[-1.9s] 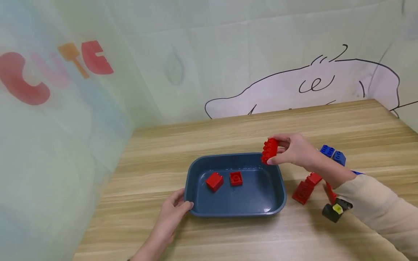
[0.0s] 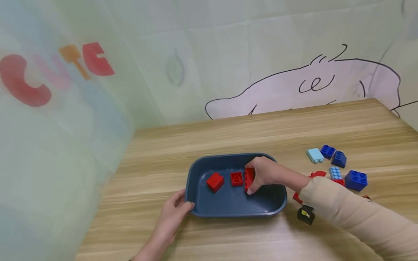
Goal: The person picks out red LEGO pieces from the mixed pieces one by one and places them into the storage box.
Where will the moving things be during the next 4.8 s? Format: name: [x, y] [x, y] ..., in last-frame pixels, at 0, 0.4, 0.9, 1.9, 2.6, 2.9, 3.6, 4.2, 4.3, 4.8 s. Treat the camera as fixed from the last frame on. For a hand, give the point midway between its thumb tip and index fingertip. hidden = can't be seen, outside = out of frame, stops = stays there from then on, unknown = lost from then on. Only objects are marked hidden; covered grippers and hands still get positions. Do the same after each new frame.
curved red LEGO brick: [318, 175] [318, 175] [318, 175] [318, 175] [318, 175] [318, 175] [315, 177] [308, 177] [308, 176] [305, 173]
right hand: [238, 178] [237, 177] [240, 172] [264, 161] [293, 162] [301, 168] [305, 175] [303, 175] [302, 175] [299, 172]

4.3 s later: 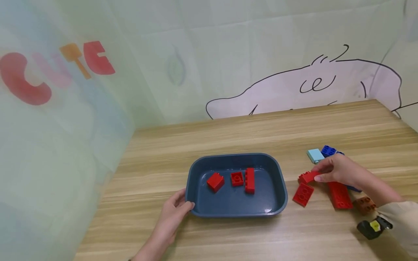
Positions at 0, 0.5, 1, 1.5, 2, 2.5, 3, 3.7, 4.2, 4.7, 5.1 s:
curved red LEGO brick: [309, 177] [307, 174] [305, 165] [297, 159] [286, 154] [274, 159] [266, 168] [263, 183] [260, 192] stops
right hand: [303, 175] [300, 172] [301, 164] [294, 158] [283, 154] [269, 157] [261, 166] [255, 181] [253, 189] [252, 186] [250, 184]

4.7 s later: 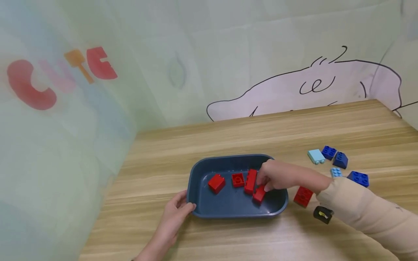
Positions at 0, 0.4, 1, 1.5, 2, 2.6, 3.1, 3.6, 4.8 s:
flat red 2x3 LEGO brick: [303, 196] [303, 196] [303, 196] [303, 196] [303, 196] [303, 196] [303, 194] [302, 187] [287, 170]
right hand: [252, 187] [251, 185] [256, 177] [269, 172] [280, 172] [294, 186] [295, 191] [294, 183] [278, 168]

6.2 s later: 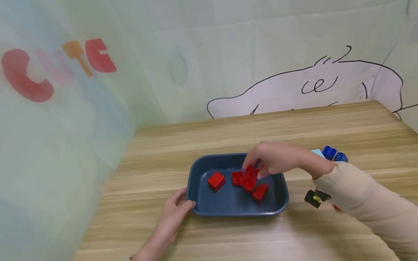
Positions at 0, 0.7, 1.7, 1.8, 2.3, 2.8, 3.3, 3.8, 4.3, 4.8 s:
flat red 2x3 LEGO brick: [250, 178] [228, 189] [224, 197] stops
right hand: [241, 173] [221, 184] [217, 192] [218, 193] [220, 194] [220, 192] [219, 186] [223, 181] [231, 176] [241, 172]

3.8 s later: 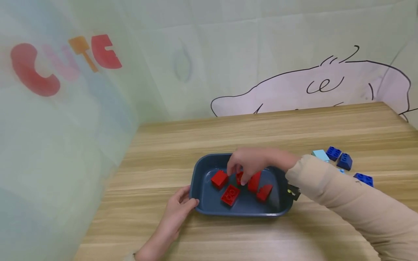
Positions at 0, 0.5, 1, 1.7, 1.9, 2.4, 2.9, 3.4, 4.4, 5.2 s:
right hand: [226, 179] [234, 175] [245, 171] [268, 167] [276, 168] [288, 173] [305, 176] [323, 181] [330, 190] [327, 191]

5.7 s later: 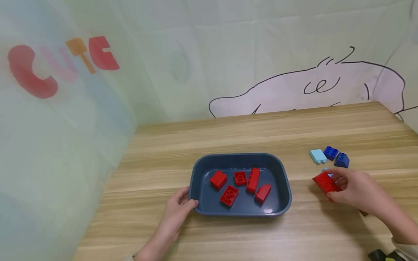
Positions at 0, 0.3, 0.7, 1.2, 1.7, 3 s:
large red LEGO brick: [327, 185] [320, 179] [311, 172] [296, 165] [277, 165] hidden
right hand: [315, 184] [308, 177] [300, 170] [285, 163] [265, 164] unknown

